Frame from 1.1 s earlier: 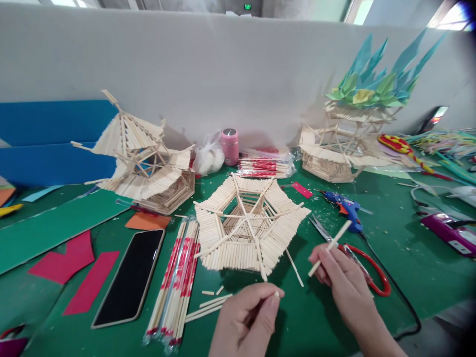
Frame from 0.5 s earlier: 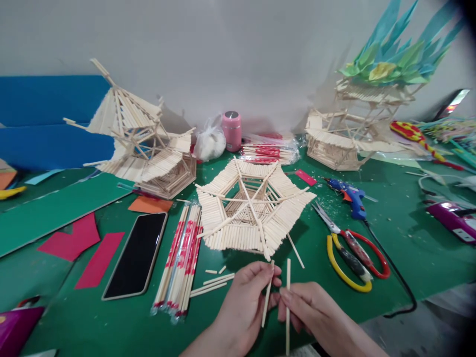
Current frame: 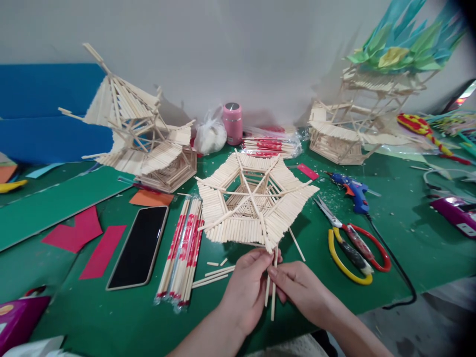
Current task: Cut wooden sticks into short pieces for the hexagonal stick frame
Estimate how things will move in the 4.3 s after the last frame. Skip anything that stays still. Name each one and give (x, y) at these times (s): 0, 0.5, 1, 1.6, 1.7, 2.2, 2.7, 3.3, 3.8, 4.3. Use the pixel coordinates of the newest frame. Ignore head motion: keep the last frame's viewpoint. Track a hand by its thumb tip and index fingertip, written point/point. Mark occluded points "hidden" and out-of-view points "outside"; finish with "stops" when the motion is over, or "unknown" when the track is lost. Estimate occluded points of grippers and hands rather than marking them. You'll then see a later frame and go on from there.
short wooden stick: (274, 285) (304, 259) (310, 258) (307, 264) (308, 264) (323, 271) (291, 273) (291, 271) (291, 272) (302, 255)
short wooden stick: (269, 281) hidden hidden (239, 247) stops
long wooden stick: (223, 272) (223, 272) (223, 272) (229, 273) (240, 278) (294, 285) (284, 258) (292, 271) (293, 272) (294, 276)
left hand: (277, 252)/(283, 255) (240, 256)/(244, 258) (245, 261)/(251, 253) (241, 275)/(248, 273) (248, 281)/(256, 276) (295, 290)/(306, 295) (293, 256)/(290, 270) (296, 264)/(293, 278) (295, 265)/(292, 279) (292, 269)/(298, 287)
right hand: (268, 267)/(283, 301) (297, 249)/(302, 271) (301, 253)/(308, 270) (298, 260)/(306, 277) (299, 259)/(304, 277) (315, 265)/(308, 264) (286, 263)/(275, 245) (294, 251)/(278, 252) (292, 249)/(281, 261) (309, 231)/(298, 245)

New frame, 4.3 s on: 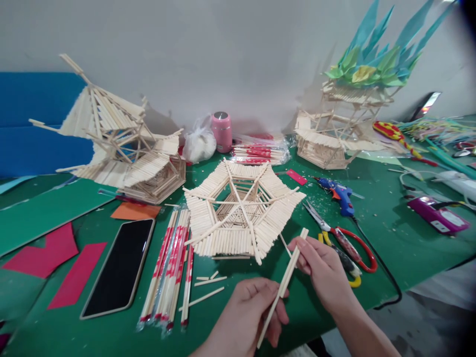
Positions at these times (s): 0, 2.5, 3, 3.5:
short wooden stick: (294, 263) (278, 269) stops
long wooden stick: (281, 290) hidden hidden (295, 266)
scissors with red and yellow handles: (336, 241) (338, 243) (360, 254) (333, 301)
right hand: (298, 238)/(289, 253) (343, 258)/(345, 242) (349, 264)/(353, 253) (331, 286)/(328, 293)

